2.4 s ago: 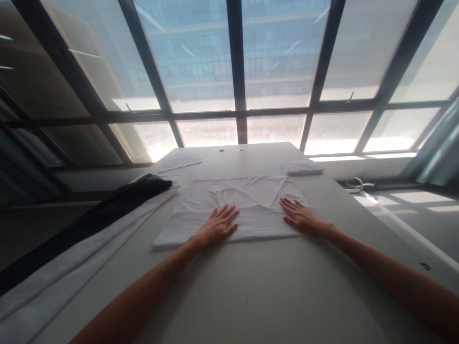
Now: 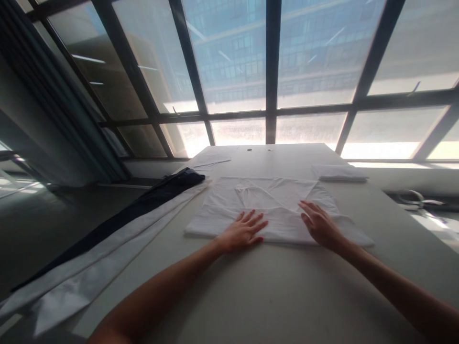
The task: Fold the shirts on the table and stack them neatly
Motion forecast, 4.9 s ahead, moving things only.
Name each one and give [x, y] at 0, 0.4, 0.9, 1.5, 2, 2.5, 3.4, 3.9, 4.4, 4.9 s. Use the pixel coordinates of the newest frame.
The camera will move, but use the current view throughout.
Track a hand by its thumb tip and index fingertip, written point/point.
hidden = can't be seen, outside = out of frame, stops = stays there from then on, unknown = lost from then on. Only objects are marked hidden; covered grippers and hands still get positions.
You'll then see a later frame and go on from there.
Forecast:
white shirt: [274, 208] [274, 208] [274, 208] [274, 208] [277, 215] [275, 212] [279, 221] [280, 223] [274, 223] [274, 223]
left hand: [263, 239]/[269, 222] [249, 228]/[253, 213] [210, 214]/[211, 204] [225, 197]/[222, 189] [230, 183]/[230, 181] [230, 178]/[229, 177] [211, 207]/[212, 209] [218, 215]/[222, 215] [288, 224]/[291, 208] [288, 223]/[291, 209]
right hand: [303, 214]/[296, 203] [257, 227]/[257, 211] [304, 218]/[301, 206] [319, 199]/[315, 190] [315, 191]/[313, 188] [317, 184]/[313, 183] [339, 212]/[333, 214] [346, 222]/[334, 225] [280, 207]/[278, 198] [326, 203]/[329, 196]

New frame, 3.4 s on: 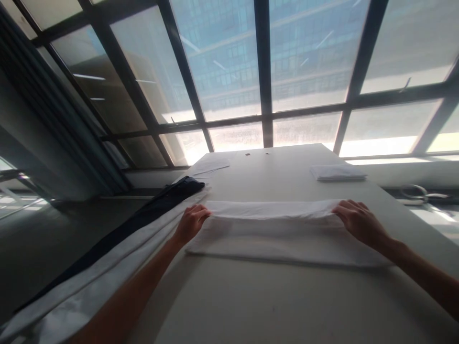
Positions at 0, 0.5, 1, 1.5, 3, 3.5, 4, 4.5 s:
left hand: [210, 215]/[211, 216] [217, 223]/[221, 222] [287, 228]/[290, 211] [287, 226]/[290, 212] [261, 223]/[263, 211] stops
right hand: [338, 213]/[332, 215] [346, 223]/[334, 226] [279, 210]/[277, 202] [325, 204]/[327, 196] [326, 208]/[326, 200] [268, 209]/[269, 201] [290, 211]/[292, 201] [330, 207]/[335, 198]

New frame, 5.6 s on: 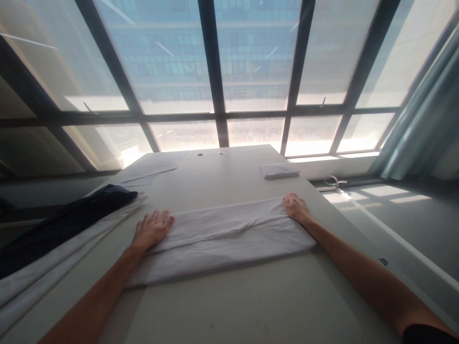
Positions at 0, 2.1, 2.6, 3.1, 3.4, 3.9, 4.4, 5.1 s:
white shirt: [218, 237] [214, 236] [211, 237] [211, 238] [210, 239] [199, 240] [195, 242] [193, 244]
left hand: [172, 218]/[165, 212] [263, 231]/[263, 215] [264, 219]/[263, 207] [270, 229]/[264, 215] [278, 252]/[270, 229] [243, 200]/[250, 203] unknown
right hand: [284, 198]/[286, 196] [281, 209]/[280, 210] [276, 206]/[273, 205] [274, 207]/[271, 205] [274, 208]/[272, 206] [254, 204]/[253, 206] [256, 207]/[252, 200] [256, 204]/[253, 197]

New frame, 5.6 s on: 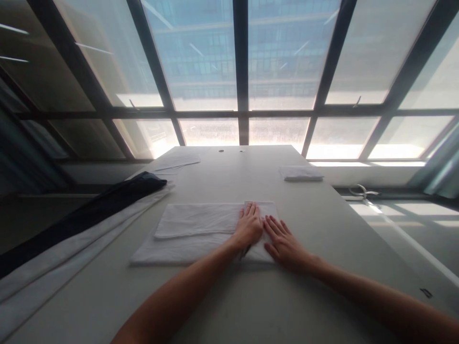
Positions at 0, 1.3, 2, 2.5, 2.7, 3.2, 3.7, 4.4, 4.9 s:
white shirt: [214, 232] [214, 232] [228, 221] [230, 219] [233, 215] [251, 218] stops
left hand: [261, 219]/[259, 207] [184, 237]/[185, 224] [190, 213]/[181, 211] [189, 208]/[189, 205] [201, 197]/[202, 187] [239, 216]/[238, 207] [248, 211]/[245, 210] [247, 206]/[250, 198] [233, 189]/[235, 187]
right hand: [266, 244]/[262, 222] [243, 228]/[244, 215] [259, 213]/[258, 203] [259, 213]/[258, 202] [259, 212]/[258, 203] [258, 213]/[257, 202] [258, 213]/[257, 202] [246, 225]/[239, 220] unknown

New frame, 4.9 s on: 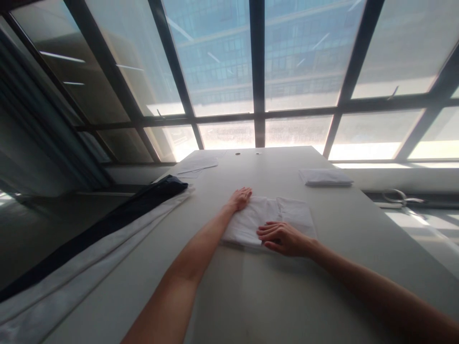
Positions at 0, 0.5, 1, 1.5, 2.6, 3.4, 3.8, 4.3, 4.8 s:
white shirt: [271, 222] [271, 222] [271, 222] [275, 228] [264, 229] [245, 231] [249, 227] [243, 228] [248, 229]
left hand: [251, 193]/[253, 190] [261, 220]/[263, 207] [272, 216]/[272, 205] [277, 222]/[277, 210] [262, 218]/[269, 212] [246, 208]/[253, 210] [245, 213]/[252, 213] [235, 213]/[233, 202] [248, 227]/[247, 212]

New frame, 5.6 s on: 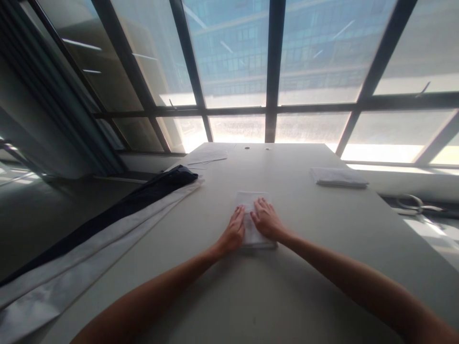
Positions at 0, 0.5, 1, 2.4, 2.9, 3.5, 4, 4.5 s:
white shirt: [256, 221] [254, 219] [257, 216] [258, 216] [273, 204] [330, 181] [341, 168] [337, 169]
left hand: [244, 224]/[244, 208] [250, 199]/[252, 193] [264, 205]/[268, 196] [240, 210]/[233, 213] [254, 199]/[254, 190] [311, 182]/[303, 176] [324, 168]/[318, 165] [317, 173]/[316, 167]
right hand: [252, 212]/[254, 202] [255, 236]/[245, 221] [263, 197]/[262, 189] [287, 225]/[284, 225] [299, 211]/[298, 211] [356, 190]/[357, 185] unknown

